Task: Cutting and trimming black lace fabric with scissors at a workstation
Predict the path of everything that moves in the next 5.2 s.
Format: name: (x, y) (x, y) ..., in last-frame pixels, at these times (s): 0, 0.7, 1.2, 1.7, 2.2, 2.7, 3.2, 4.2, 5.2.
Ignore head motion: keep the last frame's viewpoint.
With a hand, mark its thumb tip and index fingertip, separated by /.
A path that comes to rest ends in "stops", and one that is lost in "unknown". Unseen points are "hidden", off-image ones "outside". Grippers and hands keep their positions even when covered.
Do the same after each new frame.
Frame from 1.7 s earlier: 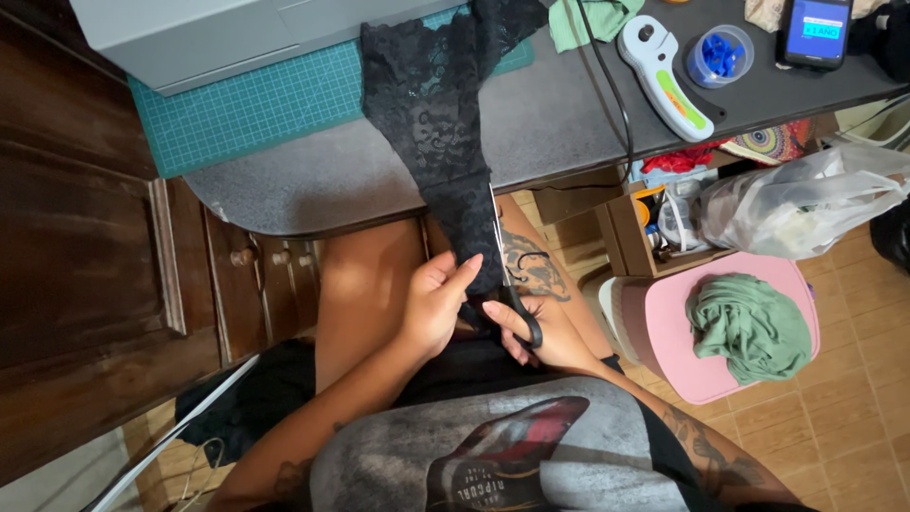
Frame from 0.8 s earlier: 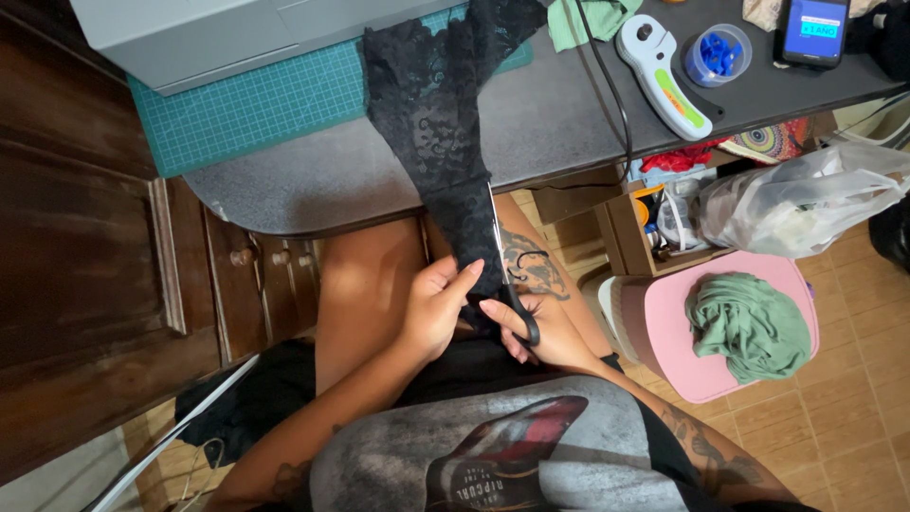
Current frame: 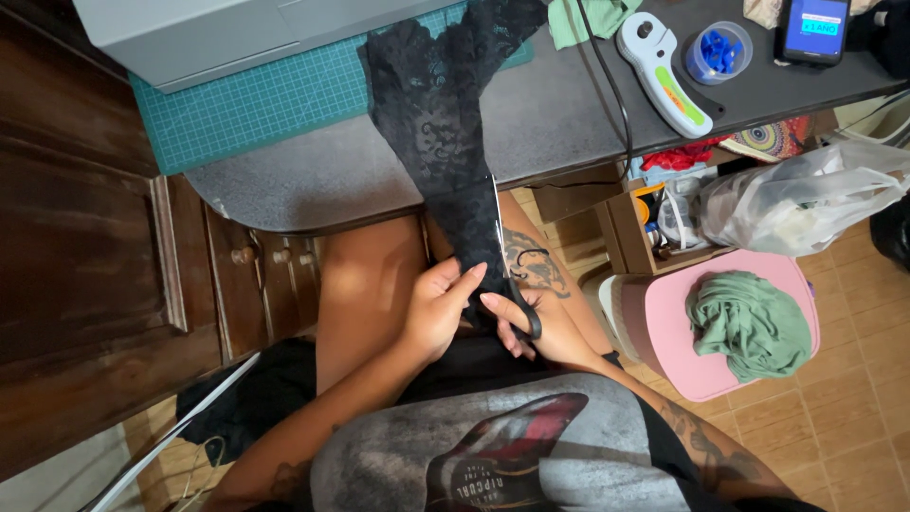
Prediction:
black lace underwear: (451, 165) (451, 168) (451, 169) (451, 170) (451, 169) (452, 169) (452, 169) (454, 169) (429, 166)
black-handled scissors: (506, 265) (503, 262) (503, 260) (506, 259) (503, 255) (503, 250) (501, 249) (504, 250) (539, 264)
left hand: (485, 269)/(491, 259) (485, 270)/(492, 262) (486, 269)/(493, 263) (487, 271)/(494, 264) (485, 265)/(491, 259) (483, 275)/(489, 267) (484, 270)/(491, 265) (485, 276)/(491, 263) (430, 237)/(428, 242)
right hand: (485, 297)/(507, 340) (484, 294)/(505, 335) (483, 293)/(508, 335) (484, 291)/(505, 332) (482, 283)/(505, 329) (480, 278)/(500, 319) (483, 278)/(506, 323) (480, 277)/(497, 321) (525, 292)/(524, 327)

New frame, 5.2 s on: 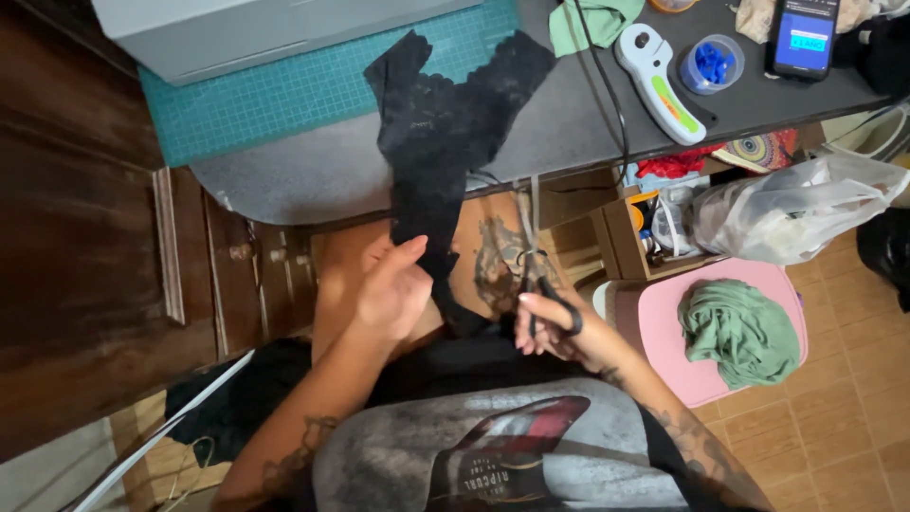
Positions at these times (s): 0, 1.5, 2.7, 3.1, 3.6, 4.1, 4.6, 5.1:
black lace underwear: (431, 164) (567, 222) (535, 256) (613, 257) (591, 235) (590, 237) (594, 242) (596, 244)
black-handled scissors: (535, 263) hidden (744, 220) (593, 313) (585, 288) (588, 282) (586, 277) (589, 274)
left hand: (430, 233)/(427, 237) (437, 271)/(418, 101) (526, 290)/(575, 153) (588, 308)/(614, 183) (560, 252)/(592, 181) (560, 246)/(599, 151) (562, 241)/(607, 156) (560, 231)/(618, 196)
right hand: (521, 290)/(519, 325) (865, 9)/outside (634, 326)/(609, 297) (542, 418)/(556, 383) (519, 366)/(549, 358) (518, 352)/(551, 359) (517, 341)/(546, 361) (518, 332)/(545, 353)

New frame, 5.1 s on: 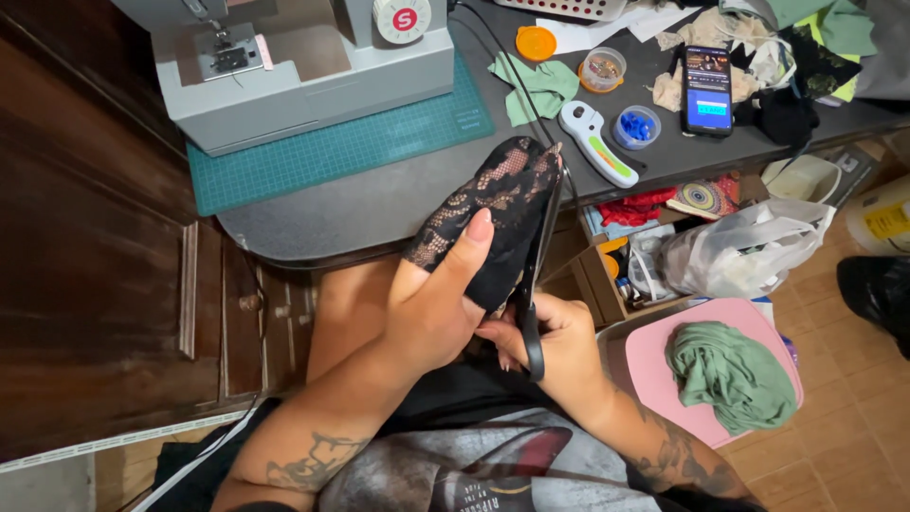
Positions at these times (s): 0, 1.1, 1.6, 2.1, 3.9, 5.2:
black lace underwear: (505, 220) (503, 215) (478, 237) (445, 189) (440, 187) (428, 178)
black-handled scissors: (532, 274) (534, 265) (629, 249) (588, 286) (522, 261) (433, 121)
left hand: (481, 214)/(513, 185) (471, 203)/(496, 175) (436, 186)/(507, 146) (396, 114)/(465, 82) unknown
right hand: (479, 325)/(503, 344) (482, 313)/(500, 341) (521, 280)/(539, 274) (481, 321)/(513, 311) (474, 283)/(491, 278) (408, 136)/(425, 129)

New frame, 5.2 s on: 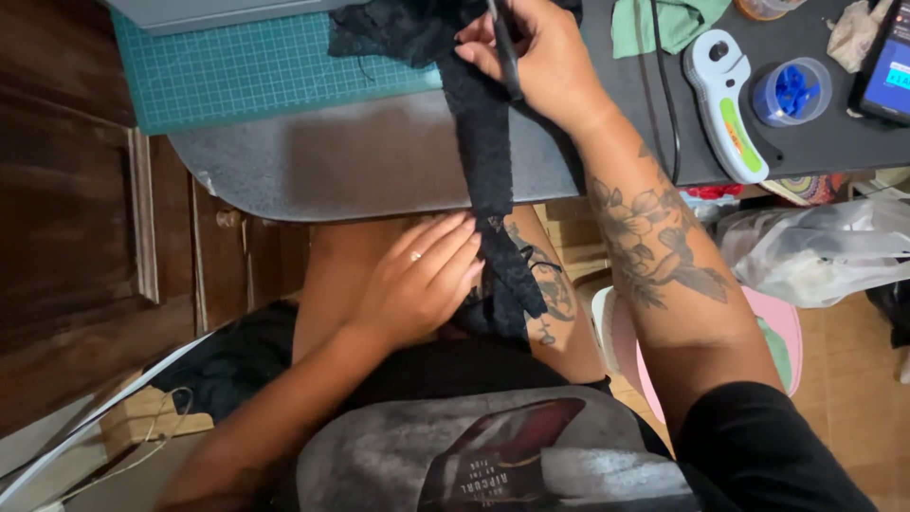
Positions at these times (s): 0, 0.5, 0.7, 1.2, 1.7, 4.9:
black lace underwear: (481, 128) (482, 133) (480, 137) (485, 138) (482, 134) (477, 171)
black-handled scissors: (502, 31) (505, 35) (506, 37) (506, 42) (505, 47) (593, 238)
left hand: (483, 265)/(479, 241) (491, 235)/(486, 219) (484, 244)/(489, 211) (478, 240)/(476, 258) (510, 230)/(480, 165) (430, 43)/(437, 27)
right hand: (461, 49)/(488, 43) (457, 43)/(493, 41) (458, 42)/(486, 44) (459, 45)/(487, 47) (459, 47)/(486, 52) (510, 264)/(532, 254)

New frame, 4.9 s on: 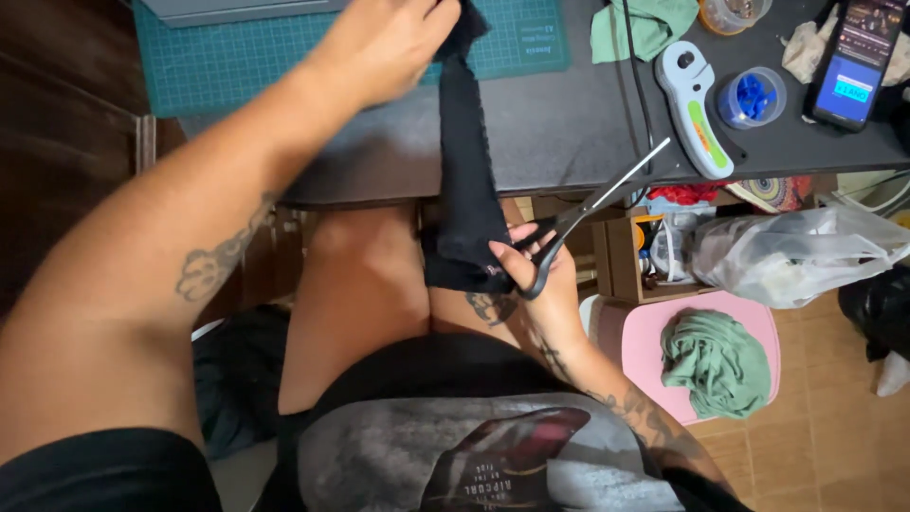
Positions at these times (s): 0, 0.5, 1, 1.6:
black lace underwear: (465, 156) (483, 158) (493, 153) (485, 152)
left hand: (423, 39)/(430, 24) (506, 65)/(490, 48) (515, 77)/(500, 65) (483, 102)/(465, 12)
right hand: (495, 245)/(515, 237) (490, 255)/(511, 248) (496, 268)/(515, 257) (508, 263)/(523, 258)

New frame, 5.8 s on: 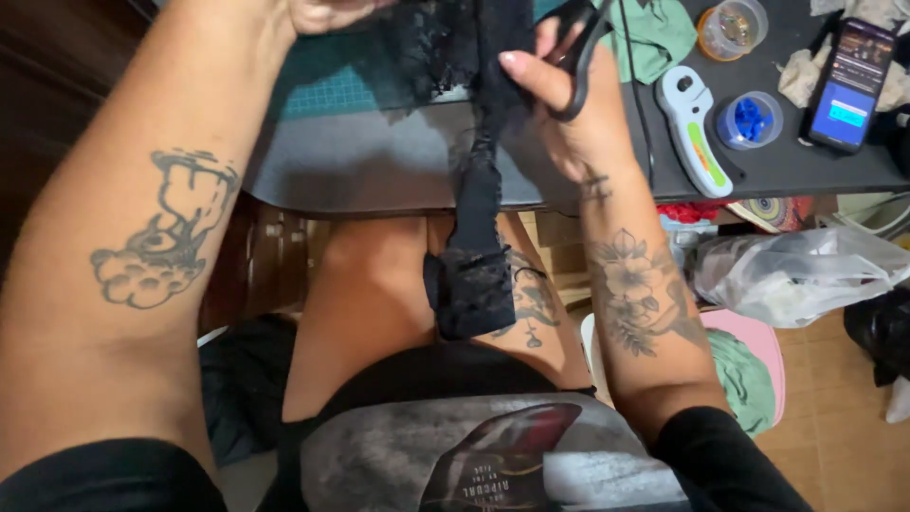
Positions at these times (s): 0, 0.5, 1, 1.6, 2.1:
black lace underwear: (481, 164) (447, 165) (450, 173) (463, 171) (475, 169)
black-handled scissors: (586, 36) (728, 36) (636, 161) (565, 258) (551, 132)
right hand: (507, 62)/(545, 58) (634, 16)/(674, 27) (645, 45)/(668, 59) (523, 309)/(527, 300) (509, 157)/(484, 164)

